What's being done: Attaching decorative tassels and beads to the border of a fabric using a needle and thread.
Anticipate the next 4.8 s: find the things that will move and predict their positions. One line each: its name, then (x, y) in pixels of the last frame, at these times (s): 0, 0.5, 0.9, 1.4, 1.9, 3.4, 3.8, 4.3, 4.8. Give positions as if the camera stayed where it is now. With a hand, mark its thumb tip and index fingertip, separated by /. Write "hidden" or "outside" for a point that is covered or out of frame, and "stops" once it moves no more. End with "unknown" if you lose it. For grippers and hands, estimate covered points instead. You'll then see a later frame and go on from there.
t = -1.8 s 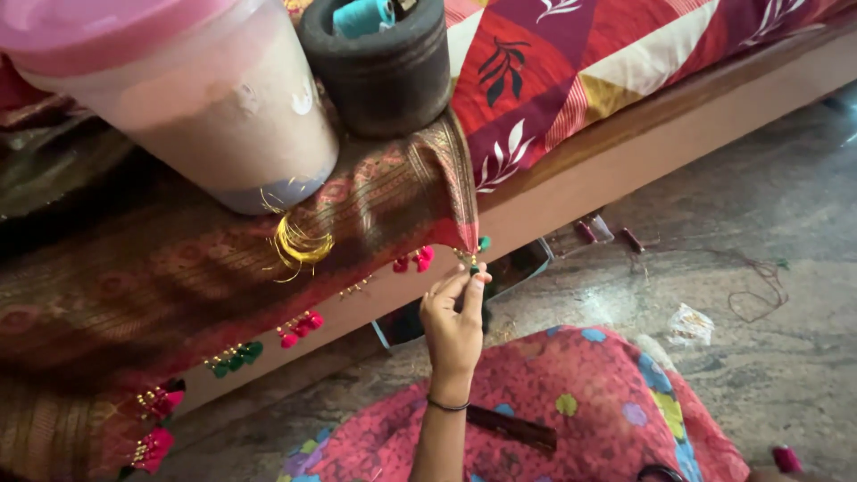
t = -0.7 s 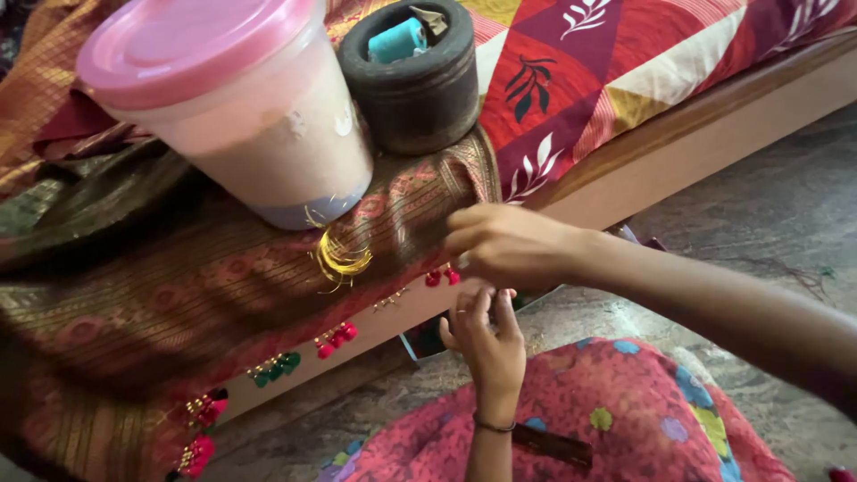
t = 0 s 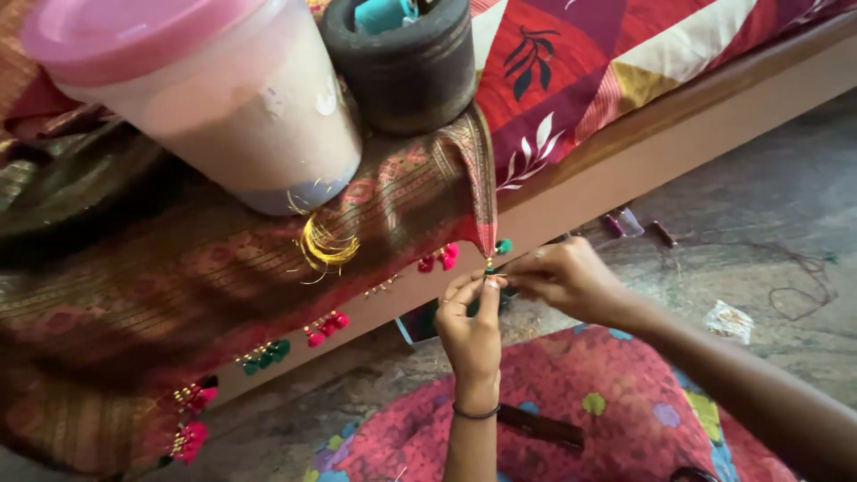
green silk thread bundle: (491, 278) (504, 290) (506, 309) (496, 286) (505, 286) (512, 282) (525, 284) (519, 285) (521, 298)
short strand of gold thread: (503, 266) (480, 275) (492, 268) (495, 269) hidden (519, 251) (521, 255) (511, 252) (519, 262)
left hand: (491, 281)/(502, 281) (488, 283)/(482, 277) (494, 280)/(500, 277) (492, 283)/(506, 282) (491, 279)/(483, 273) (506, 261)/(508, 266) (517, 263)/(515, 265) (511, 278)/(507, 266) (509, 265)/(510, 258)
right hand: (516, 285)/(504, 273) (472, 267)/(473, 257) (503, 282)/(492, 270) (504, 286)/(496, 269) (487, 278)/(492, 265) (546, 261)/(534, 248) (535, 252)/(525, 251) (520, 254)/(515, 252) (529, 260)/(531, 262)

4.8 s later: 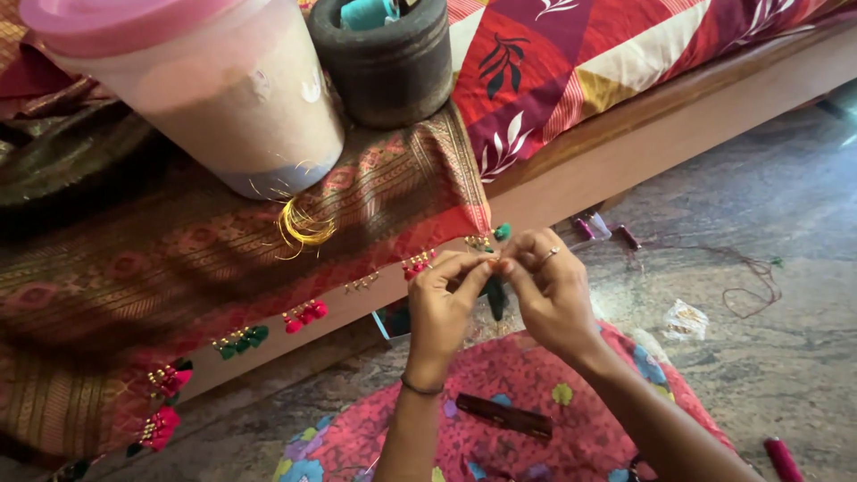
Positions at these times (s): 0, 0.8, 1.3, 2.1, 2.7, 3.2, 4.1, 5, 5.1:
green silk thread bundle: (497, 295) (502, 292) (499, 289) (492, 276) (481, 281) (498, 295) (487, 276) (476, 275) (474, 272)
large black-handled scissors: (652, 468) (652, 468) (652, 468) (652, 468) (652, 468) (652, 468) (652, 468) (630, 406) (628, 398)
short strand of gold thread: (495, 261) (493, 263) (504, 259) (487, 250) (478, 252) (500, 247) (485, 263) (472, 267) (469, 267)
left hand: (486, 263)/(487, 256) (479, 259)/(480, 260) (494, 261)/(493, 258) (474, 252)/(471, 246) (461, 253)/(466, 255) (496, 242)/(492, 266) (483, 271)/(487, 272) (469, 278)/(476, 277) (464, 278)/(472, 279)
right hand: (505, 260)/(507, 262) (513, 265)/(511, 263) (512, 263)/(514, 261) (502, 250)/(504, 241) (507, 247)/(507, 241) (512, 233)/(511, 235) (581, 390)/(580, 381) outside outside

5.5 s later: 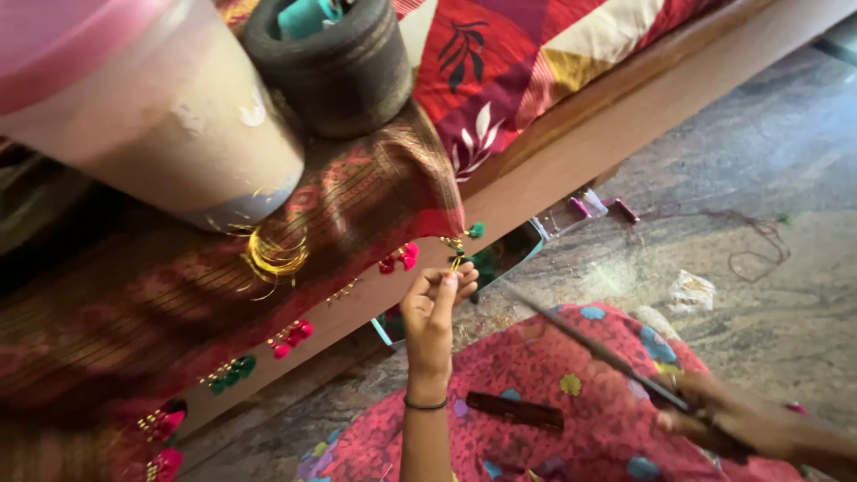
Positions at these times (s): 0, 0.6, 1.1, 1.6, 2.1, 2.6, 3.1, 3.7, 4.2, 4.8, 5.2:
green silk thread bundle: (470, 284) (467, 294) (477, 244) (484, 253) (490, 305) (487, 299) (481, 297) (468, 298) (497, 320) (573, 349) (555, 340)
large black-handled scissors: (624, 368) (571, 337) (591, 330) (622, 287) (636, 265) (584, 254) (588, 276) (662, 392) hidden hidden hidden
left hand: (449, 274)/(460, 275) (446, 277)/(453, 283) (468, 251)/(461, 242) (479, 230)/(477, 222) (484, 268)/(498, 265) (477, 275)/(494, 278) (477, 274)/(492, 276) (453, 278)/(466, 272) (471, 291)/(488, 286) (426, 290)/(417, 294) (459, 238)/(457, 229)
right hand: (659, 421)/(667, 406) (615, 381)/(621, 379) (638, 377)/(652, 377) (652, 348)/(658, 347) (659, 344)/(688, 308) (617, 326)/(610, 258) (608, 330)/(631, 272) (691, 450)/(712, 415) (526, 361)/(526, 303) (632, 372)/(629, 359) (593, 356)/(576, 345)

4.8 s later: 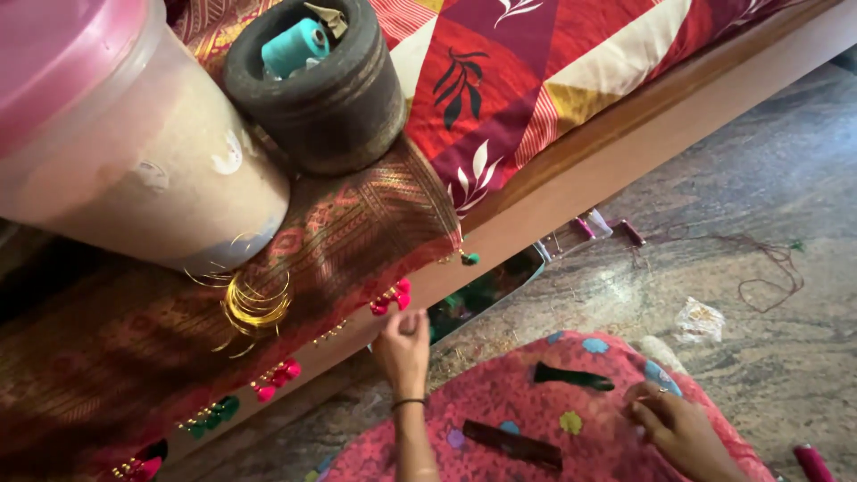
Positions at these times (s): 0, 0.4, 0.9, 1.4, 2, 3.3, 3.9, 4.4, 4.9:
green silk thread bundle: (573, 378) (555, 368) (548, 365) (526, 346) (479, 290) (492, 305) (475, 298) (481, 290) (487, 284)
left hand: (422, 311)/(412, 314) (460, 263)/(458, 253) (451, 257)/(448, 248) (460, 284)/(461, 284) (465, 305)/(467, 310) (460, 267)/(464, 262) (460, 301)/(463, 300) (461, 289)/(460, 286) (456, 256)/(455, 253)
right hand: (634, 407)/(631, 391) (594, 390)/(577, 376) (580, 384)/(560, 373) (536, 353)/(524, 345) (483, 292)/(477, 285) (498, 308)/(493, 299) (480, 297)/(474, 291) (489, 288)/(482, 282) (494, 287)/(487, 277)

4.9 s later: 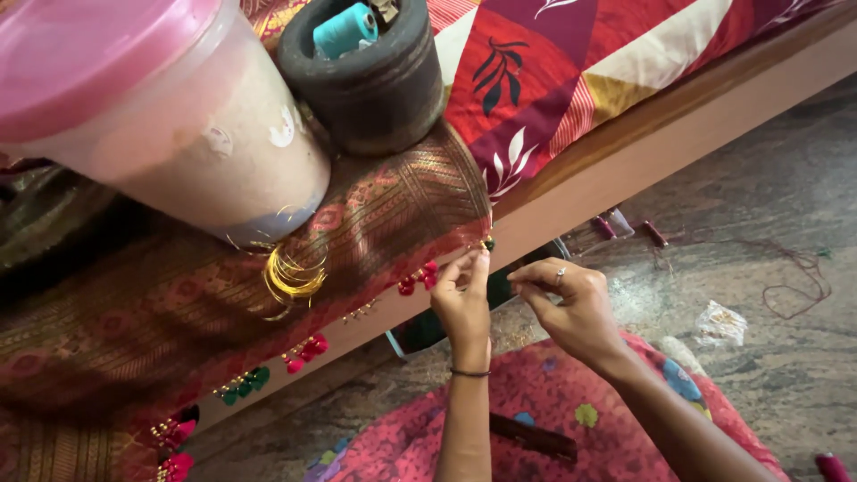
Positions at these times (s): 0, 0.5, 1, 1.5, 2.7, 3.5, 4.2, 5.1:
green silk thread bundle: (512, 284) (504, 278) (501, 285) (501, 290) (501, 291) (504, 303) (534, 326) (529, 337)
left hand: (481, 255)/(479, 252) (489, 283)/(487, 284) (488, 292)/(484, 293) (489, 294)/(484, 295) (491, 296)/(481, 297) (507, 312)/(501, 280) (511, 285)/(513, 275) (495, 285)/(514, 269)
right hand: (520, 286)/(513, 276) (512, 281)/(504, 274) (507, 280)/(504, 276) (505, 288)/(500, 280) (506, 290)/(502, 284) (526, 296)/(523, 287) (516, 278)/(499, 263) (513, 252)/(490, 229)

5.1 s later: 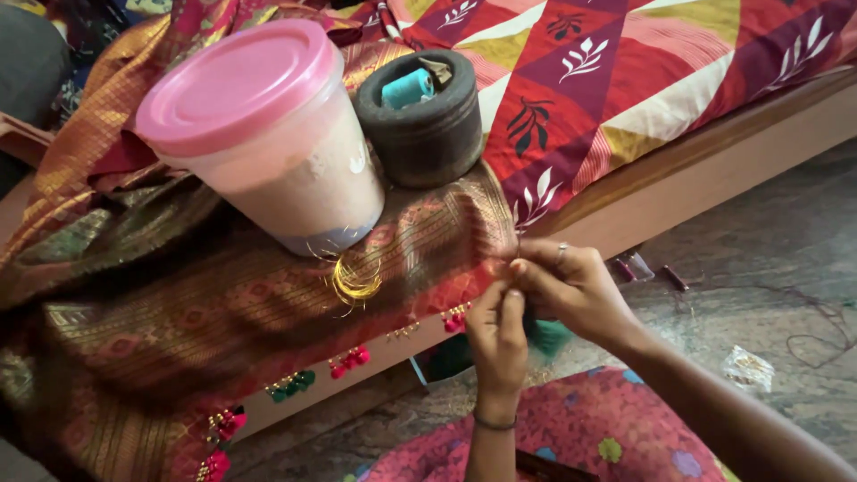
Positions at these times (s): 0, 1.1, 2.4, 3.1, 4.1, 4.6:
green silk thread bundle: (542, 335) (507, 264) (551, 335) (520, 328) (536, 324) (562, 340)
left hand: (514, 291)/(530, 279) (509, 305)/(528, 311) (533, 307)/(517, 305) (517, 323)/(507, 324) (520, 305)/(540, 300) (528, 313)/(542, 306)
right hand: (529, 263)/(510, 245) (502, 188)/(493, 194) (591, 371)/(582, 384) (530, 303)/(517, 312) (542, 320)/(529, 339) (593, 381)/(579, 394)

